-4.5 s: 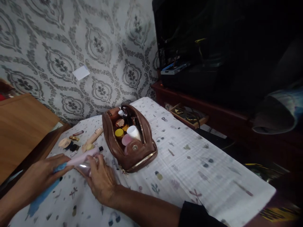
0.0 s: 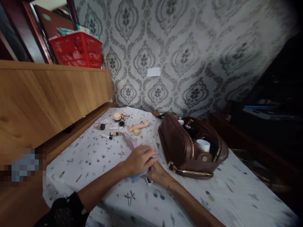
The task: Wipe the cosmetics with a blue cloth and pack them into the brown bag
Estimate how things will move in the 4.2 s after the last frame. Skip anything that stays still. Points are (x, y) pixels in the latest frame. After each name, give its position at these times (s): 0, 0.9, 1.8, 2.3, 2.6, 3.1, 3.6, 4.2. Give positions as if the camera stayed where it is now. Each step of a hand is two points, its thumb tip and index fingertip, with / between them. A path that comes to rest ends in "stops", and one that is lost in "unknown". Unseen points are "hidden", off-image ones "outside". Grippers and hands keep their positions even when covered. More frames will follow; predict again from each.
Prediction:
blue cloth: (138, 176) (137, 170) (132, 166) (133, 163) (141, 156) (134, 163) (131, 158) (139, 157)
pale pink cosmetic tube: (146, 176) (145, 162) (140, 159) (141, 158) (144, 159) (140, 157) (142, 153) (144, 154)
left hand: (156, 159)/(156, 159) (150, 154)/(149, 153) (142, 148)/(140, 146) (146, 156)/(142, 153) (148, 158)/(143, 155) (146, 152)/(143, 150) (142, 153)/(139, 149) (144, 159)/(145, 151)
right hand: (141, 173)/(137, 165) (145, 165)/(144, 162) (141, 162)/(141, 159) (141, 160)/(143, 156) (142, 162)/(142, 156) (141, 160)/(142, 157) (148, 153)/(149, 148) (147, 153)/(149, 153)

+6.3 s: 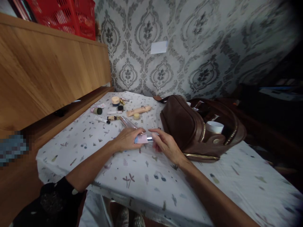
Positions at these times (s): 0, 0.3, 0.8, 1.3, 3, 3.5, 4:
blue cloth: (135, 140) (136, 140) (136, 141) (136, 142) (197, 119) (195, 136) (188, 129)
pale pink cosmetic tube: (142, 138) (142, 138) (142, 139) (143, 140) (218, 103) (215, 107) (213, 109)
left hand: (142, 144)/(144, 133) (142, 144)/(144, 133) (142, 145)/(145, 134) (141, 144)/(145, 135) (218, 86)/(203, 101) (196, 132)/(211, 130) (190, 131)/(205, 130)
right hand: (151, 134)/(147, 132) (148, 139)/(147, 129) (148, 138)/(146, 134) (148, 136)/(150, 144) (228, 105)/(222, 100) unknown

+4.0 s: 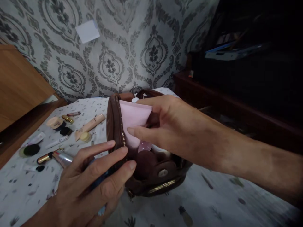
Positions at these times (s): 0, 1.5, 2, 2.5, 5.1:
blue cloth: (98, 183) (110, 134) (116, 138) hidden hidden
pale pink cosmetic tube: (134, 122) (136, 120) (138, 122) (136, 133) hidden
left hand: (112, 175)/(131, 167) (145, 167)/(140, 187) (149, 166)/(145, 182) (123, 202)/(141, 191) (116, 149)/(119, 137)
right hand: (130, 129)/(131, 129) (146, 134)/(141, 131) (145, 132)/(143, 132) (142, 134)/(143, 131) (155, 161)/(148, 166)

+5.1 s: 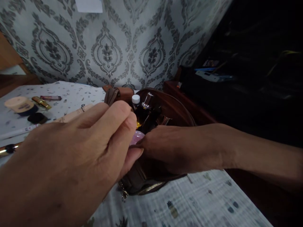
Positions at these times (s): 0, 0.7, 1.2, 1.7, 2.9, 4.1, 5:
blue cloth: hidden hidden hidden (108, 144) hidden (116, 126) (55, 165)
pale pink cosmetic tube: hidden (132, 136) (135, 138) (138, 140) hidden (137, 122) (134, 115)
left hand: (131, 150)/(127, 134) (114, 153)/(130, 130) unknown
right hand: (157, 162)/(148, 166) (151, 156)/(154, 164) (159, 158)/(160, 169) (164, 152)/(166, 168) (169, 150)/(165, 157) (209, 150)/(194, 159) unknown

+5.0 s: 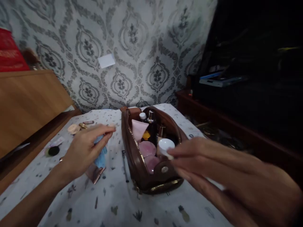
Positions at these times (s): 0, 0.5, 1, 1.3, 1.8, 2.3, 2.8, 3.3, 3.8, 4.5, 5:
blue cloth: (100, 154) (73, 170) (72, 145) (66, 146) (75, 211) (63, 204) (90, 197) (83, 191) (89, 194) (79, 201) (81, 191)
beige jar with navy lid: (74, 129) (74, 129) (74, 129) (68, 131) (93, 175) (85, 198) (103, 175) (102, 176) (101, 184) (92, 188) (98, 175)
left hand: (114, 135)/(117, 135) (80, 151)/(85, 148) (79, 128)/(76, 125) (72, 129)/(68, 126) (91, 181)/(95, 164) (68, 171)/(78, 174) (90, 167)/(99, 166) (82, 164)/(93, 161) (98, 172)/(104, 167) (93, 162)/(101, 167) (84, 181)/(95, 155)

